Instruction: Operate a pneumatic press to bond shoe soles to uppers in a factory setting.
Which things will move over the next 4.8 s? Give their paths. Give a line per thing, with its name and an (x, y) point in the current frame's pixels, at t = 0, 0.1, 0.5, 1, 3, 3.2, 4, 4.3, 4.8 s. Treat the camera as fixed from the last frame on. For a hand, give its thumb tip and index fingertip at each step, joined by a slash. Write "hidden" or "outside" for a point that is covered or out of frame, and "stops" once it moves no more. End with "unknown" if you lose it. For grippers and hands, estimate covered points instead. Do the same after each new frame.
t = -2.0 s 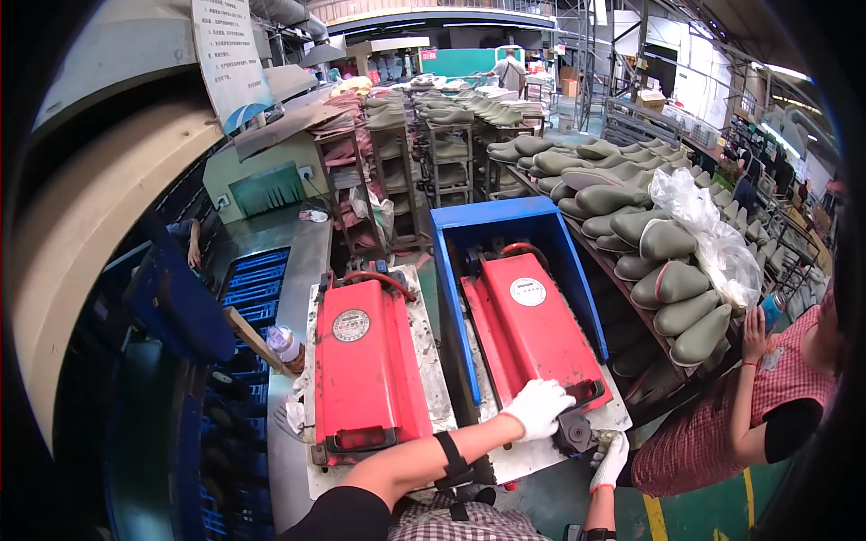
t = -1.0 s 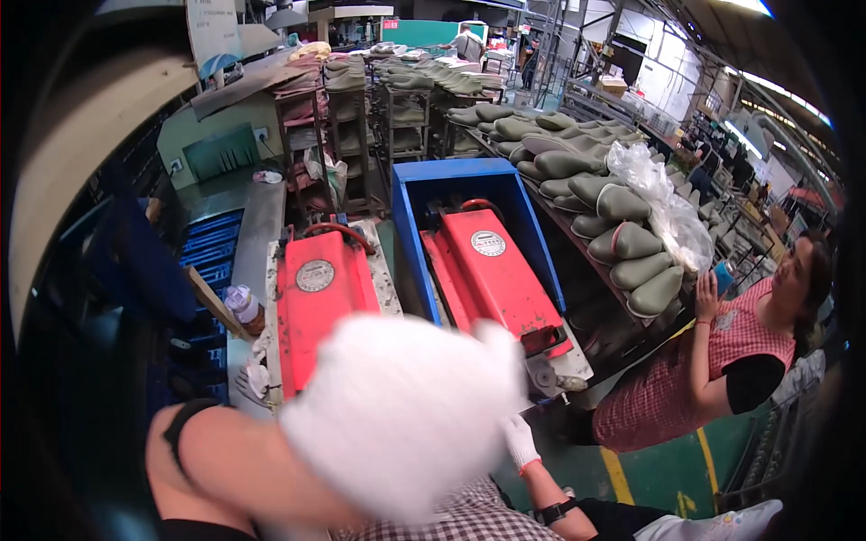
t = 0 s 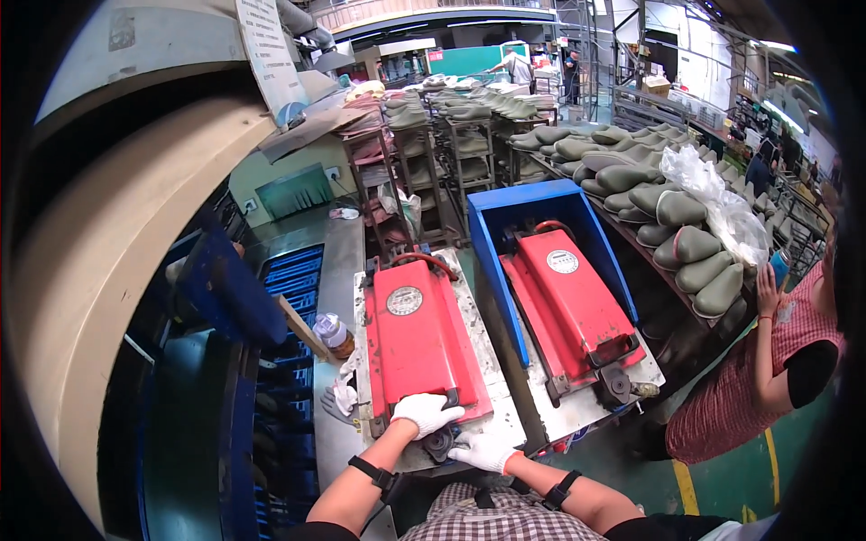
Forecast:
right hand: (450, 453)/(458, 442) (451, 453)/(459, 442) (452, 450)/(460, 440) (455, 441)/(467, 441) (456, 452)/(473, 443) (457, 452)/(473, 443) (455, 452)/(467, 441) (456, 455)/(468, 445) (451, 458)/(452, 468)

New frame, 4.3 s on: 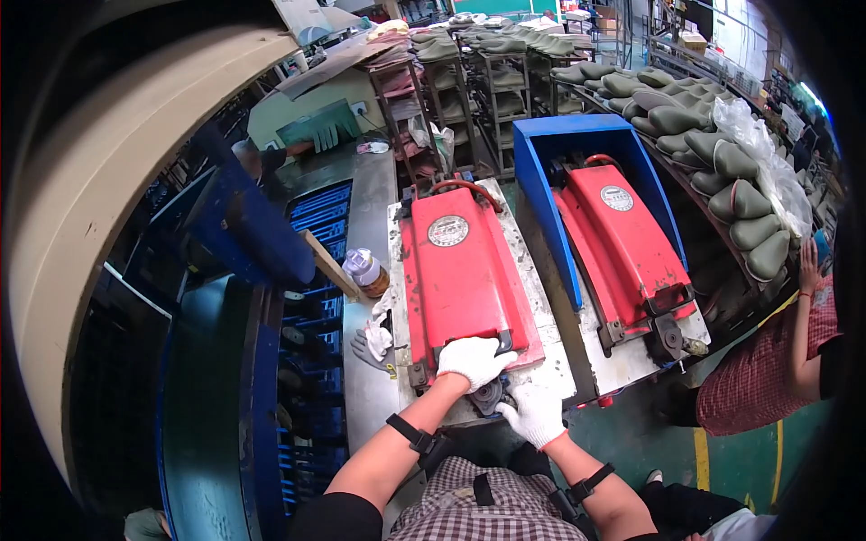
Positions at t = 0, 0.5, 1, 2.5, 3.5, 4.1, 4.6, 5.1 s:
red press lid with round label: (460, 273) (464, 274) (459, 268) (463, 203) stops
tape-wrapped locking lever: hidden (498, 432) (467, 432) stops
black shoe on a last: hidden hidden hidden hidden hidden (320, 509) (435, 353) (450, 284)
left hand: (516, 356)/(491, 357) (518, 357)/(493, 357) (505, 339)/(487, 331) (345, 441)/(351, 426) (290, 506)/(291, 514) (311, 516)/(321, 505) (401, 397)/(369, 359) (395, 209)/(353, 152)
right hand: (499, 407)/(512, 397) (493, 411)/(492, 421) (465, 452)/(475, 459) (460, 388)/(461, 361) (478, 387)/(469, 376) (470, 394)/(465, 385) (435, 371)/(455, 324) (441, 311)/(459, 277)

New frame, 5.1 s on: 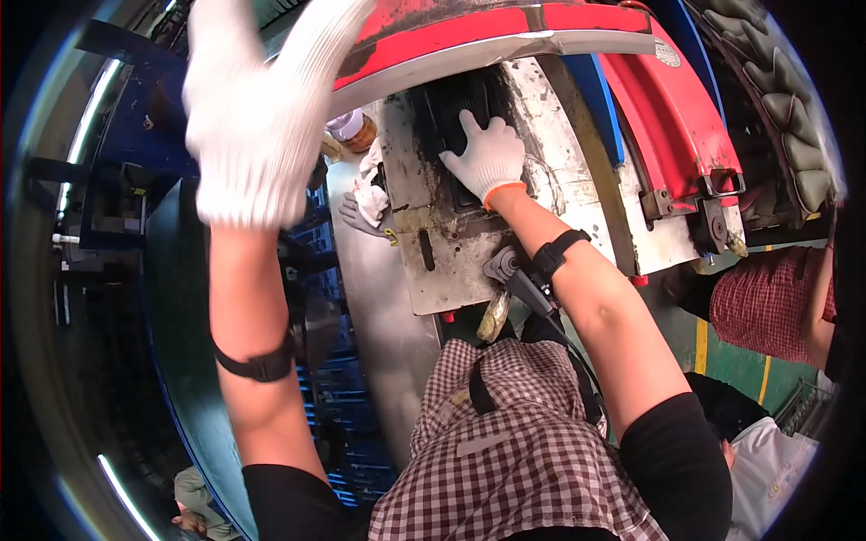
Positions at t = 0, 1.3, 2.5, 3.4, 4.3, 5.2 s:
red press lid with round label: (474, 27) (478, 108) (473, 118) stops
red press lid with round label: (679, 108) (679, 108) (670, 92) (708, 43) stops
tape-wrapped locking lever: (736, 243) (736, 243) (703, 270) (710, 272) stops
tape-wrapped locking lever: (492, 318) (528, 318) hidden hidden hidden hidden
black shoe on a last: hidden hidden hidden (681, 147) (380, 353) hidden
left hand: outside (540, 218)/(513, 209) (713, 221)/(730, 189) (722, 118)/(703, 59) (358, 367)/(361, 345) (319, 412)/(313, 420)
right hand: (451, 155)/(470, 113) (528, 296)/(510, 307) (701, 273)/(706, 259) (698, 136)/(695, 125) (541, 276)/(534, 248) (556, 267)/(547, 244)

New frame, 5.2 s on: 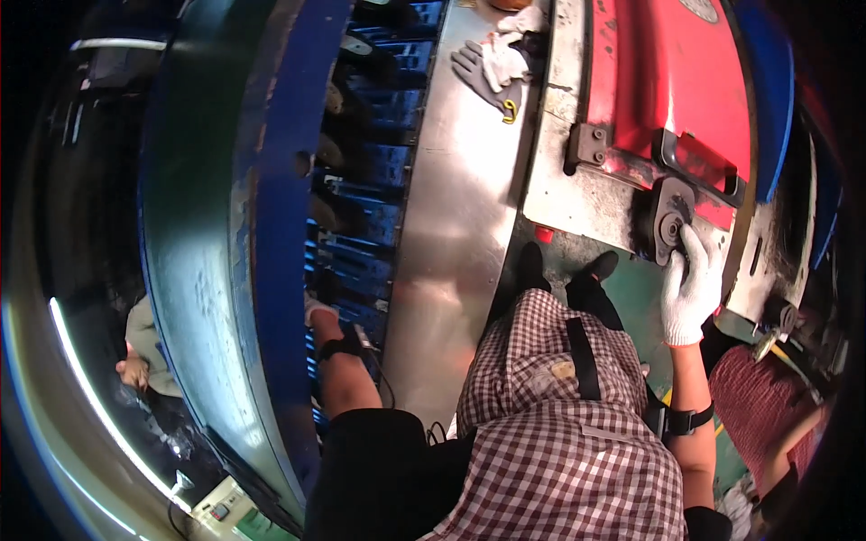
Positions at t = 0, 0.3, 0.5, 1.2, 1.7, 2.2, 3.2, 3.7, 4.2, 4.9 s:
red press lid with round label: (677, 74) (677, 74) (677, 74) (677, 74) (677, 74) (677, 74) (677, 74) (677, 74) (679, 51) (678, 55)
tape-wrapped locking lever: (765, 346) (765, 346) (765, 346) (765, 346) hidden hidden (782, 348) (787, 343) stops
black shoe on a last: hidden (315, 292) (322, 308) (744, 214) (805, 206) (790, 215) hidden hidden hidden hidden
left hand: (310, 280)/(300, 286) (300, 281)/(314, 281) (310, 319)/(316, 310) (690, 304)/(670, 223) unknown
right hand: (678, 252)/(686, 226) (675, 255)/(683, 226) (670, 253)/(678, 224) (735, 316)/(761, 239) (793, 199)/(810, 189) (788, 199)/(802, 192) (773, 347)/(762, 347) (734, 302)/(726, 301) (647, 242)/(644, 238) (649, 242)/(655, 238)

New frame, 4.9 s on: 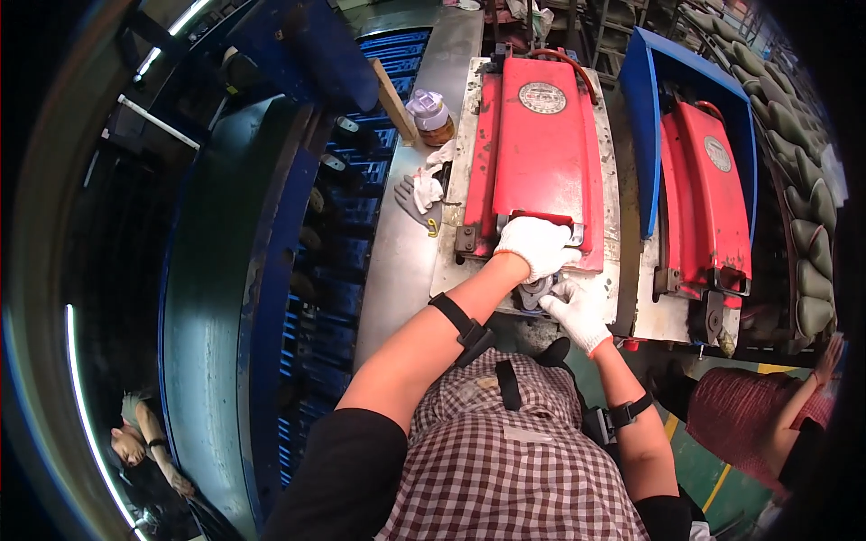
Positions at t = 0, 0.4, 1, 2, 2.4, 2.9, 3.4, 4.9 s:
red press lid with round label: (539, 151) (539, 155) (539, 157) (540, 155) (540, 155) (542, 155) (549, 142) (542, 113)
tape-wrapped locking lever: hidden hidden hidden hidden hidden (505, 337) (494, 326) (502, 318)
left hand: (577, 256)/(554, 245) (578, 257)/(555, 247) (579, 256)/(557, 246) (580, 257)/(560, 246) (580, 256)/(559, 244) (584, 261)/(562, 246) (586, 226)/(565, 211) (344, 305)/(353, 302)
right hand: (542, 301)/(552, 299) (543, 304)/(553, 298) (544, 303)/(561, 297) (544, 304)/(559, 295) (543, 302)/(559, 294) (524, 300)/(521, 319) (500, 303)/(496, 316) (525, 268)/(529, 247)

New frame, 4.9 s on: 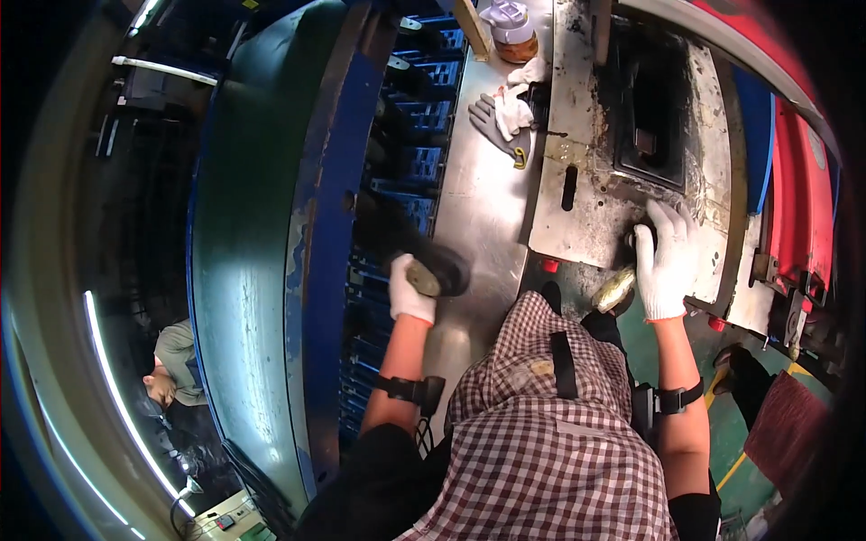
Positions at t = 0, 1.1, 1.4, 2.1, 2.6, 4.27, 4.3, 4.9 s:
red press lid with round label: (758, 47) (758, 47) (758, 47) (758, 47) (762, 63) (719, 115) stops
tape-wrapped locking lever: (796, 329) (796, 329) (796, 329) (796, 329) (796, 329) (789, 346) (789, 343) (779, 355)
black shoe on a last: hidden (357, 326) (382, 322) (658, 108) (654, 109) hidden hidden hidden
left hand: (401, 253)/(411, 248) (338, 331)/(347, 322) (370, 349)/(381, 329) (608, 73)/outside unknown
right hand: (642, 227)/(649, 202) (648, 228)/(648, 215) (628, 236)/(627, 223) (642, 114)/(668, 81) (641, 114)/(667, 94) (793, 328)/(790, 327) (794, 325)/(789, 327) (778, 341)/(782, 330)

